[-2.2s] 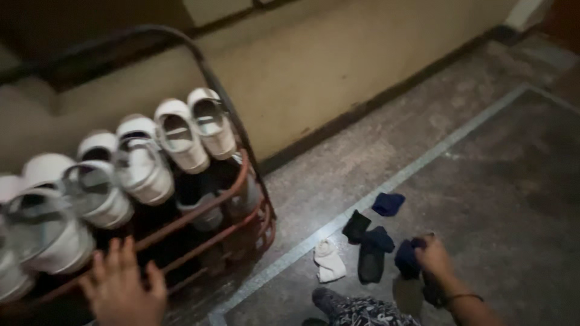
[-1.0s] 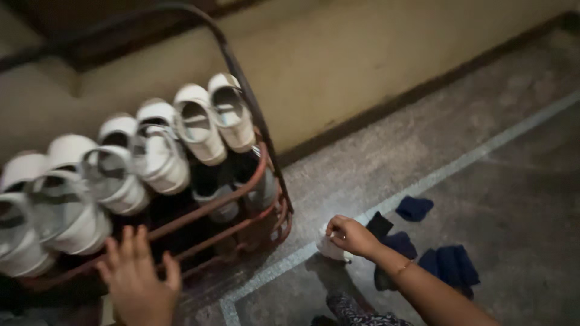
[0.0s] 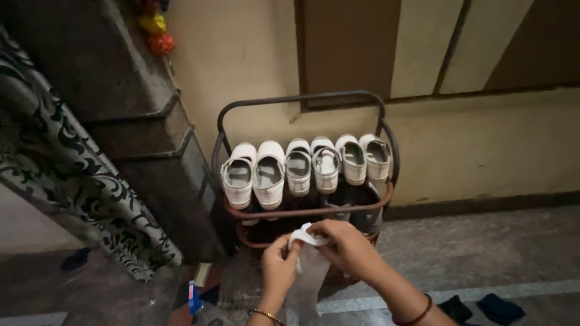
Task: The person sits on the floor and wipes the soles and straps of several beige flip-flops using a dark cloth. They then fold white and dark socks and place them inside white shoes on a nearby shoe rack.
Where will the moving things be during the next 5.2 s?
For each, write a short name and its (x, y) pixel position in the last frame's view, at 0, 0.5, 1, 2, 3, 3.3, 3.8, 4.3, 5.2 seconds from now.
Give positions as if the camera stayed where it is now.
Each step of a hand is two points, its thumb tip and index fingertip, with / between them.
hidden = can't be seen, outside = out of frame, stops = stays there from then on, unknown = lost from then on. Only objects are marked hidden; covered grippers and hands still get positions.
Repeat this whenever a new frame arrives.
right hand: (319, 248)/(313, 231) (326, 237)/(328, 223) (321, 252)/(309, 228) (318, 238)/(314, 230) (326, 234)/(319, 228) (327, 235)/(322, 235) (324, 236)/(318, 223) (329, 233)/(324, 235) (324, 235)/(319, 228)

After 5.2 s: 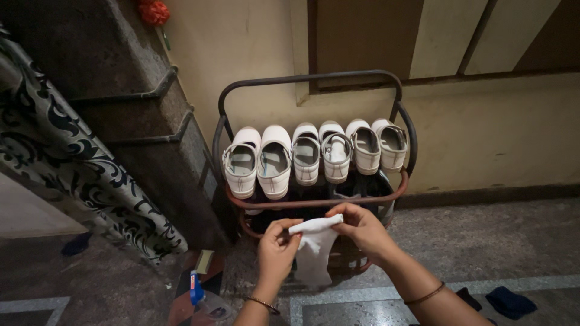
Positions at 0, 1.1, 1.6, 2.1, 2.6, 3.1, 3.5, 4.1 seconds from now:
left hand: (299, 233)/(298, 220) (302, 231)/(298, 223) (302, 232)/(301, 223) (294, 232)/(300, 224) (301, 231)/(297, 220) (302, 235)/(301, 225) (295, 232)/(301, 226) (303, 231)/(292, 210)

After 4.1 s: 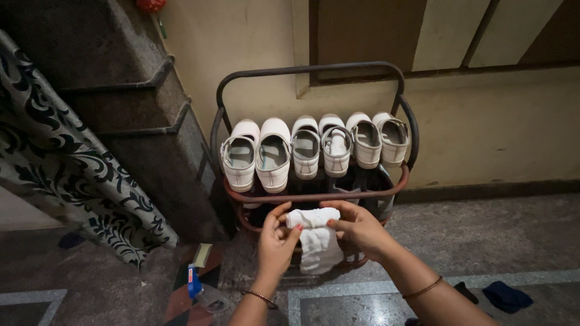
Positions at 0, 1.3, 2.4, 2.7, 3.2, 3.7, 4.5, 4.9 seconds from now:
left hand: (301, 227)/(290, 206) (294, 223)/(287, 222) (295, 223)/(286, 224) (286, 219)/(282, 220) (303, 225)/(298, 213) (307, 230)/(302, 217) (306, 229)/(302, 219) (302, 223)/(301, 215)
right hand: (328, 221)/(321, 206) (331, 220)/(325, 206) (328, 222)/(321, 209) (333, 213)/(328, 204) (329, 216)/(332, 204) (330, 215)/(330, 209) (337, 210)/(338, 212) (325, 223)/(322, 208)

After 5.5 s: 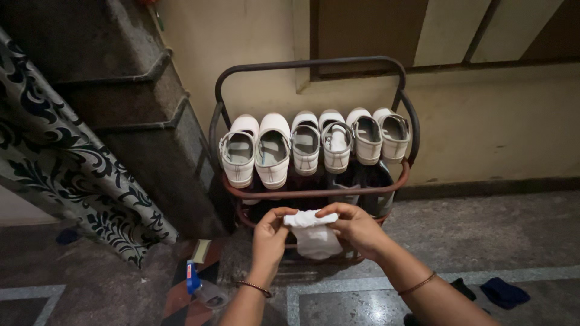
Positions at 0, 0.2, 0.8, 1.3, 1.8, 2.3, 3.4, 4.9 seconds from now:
white sock: (314, 232) (314, 236) (311, 235) (313, 234) (312, 230) (312, 222) (302, 221) (270, 158)
left hand: (292, 223)/(295, 212) (288, 220)/(295, 213) (303, 223)/(301, 212) (300, 229)/(304, 215) (299, 222)/(303, 215) (300, 228)/(298, 211) (287, 219)/(287, 210) (256, 209)/(264, 204)
right hand: (326, 223)/(318, 215) (330, 223)/(317, 217) (322, 224)/(316, 208) (327, 224)/(322, 213) (325, 223)/(319, 205) (327, 224)/(323, 211) (322, 237)/(309, 217) (271, 164)/(276, 154)

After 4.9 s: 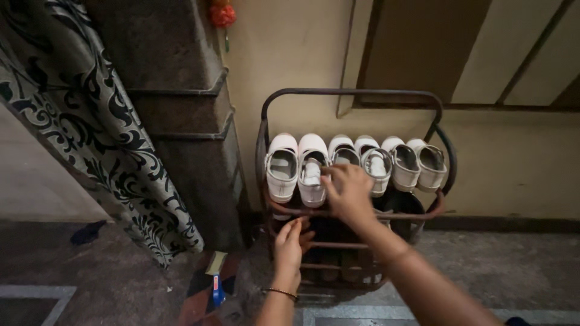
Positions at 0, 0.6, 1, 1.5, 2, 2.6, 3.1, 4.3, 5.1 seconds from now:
black sock: outside outside outside (492, 320) (496, 315) (493, 256) (383, 244) (378, 273) (382, 262)
left hand: (297, 222)/(303, 218) (295, 226)/(299, 226) (300, 233)/(297, 242) unknown
right hand: (324, 180)/(328, 171) (568, 296)/(552, 296) outside outside (491, 324)/(493, 320) (497, 247)/(495, 241) (419, 247)/(422, 234) (395, 255)/(392, 253) (394, 250)/(390, 240)

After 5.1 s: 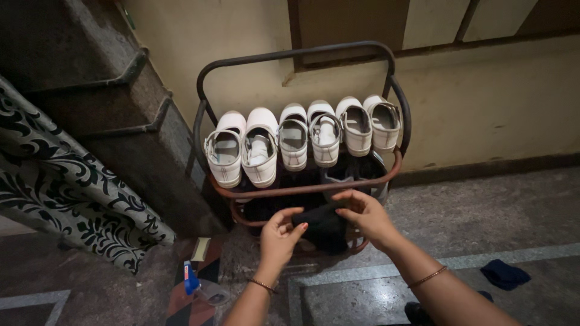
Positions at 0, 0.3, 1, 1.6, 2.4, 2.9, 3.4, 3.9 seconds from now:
left hand: (304, 227)/(300, 213) (300, 226)/(303, 217) (306, 223)/(300, 213) (304, 225)/(303, 213) (306, 226)/(299, 209) (303, 227)/(302, 216) (290, 225)/(299, 218) (303, 226)/(297, 209)
right hand: (339, 211)/(335, 202) (344, 209)/(343, 211) (338, 214)/(336, 193) (343, 213)/(338, 213) (336, 218)/(329, 203) (338, 217)/(335, 216) (344, 204)/(330, 210) (332, 225)/(323, 209)

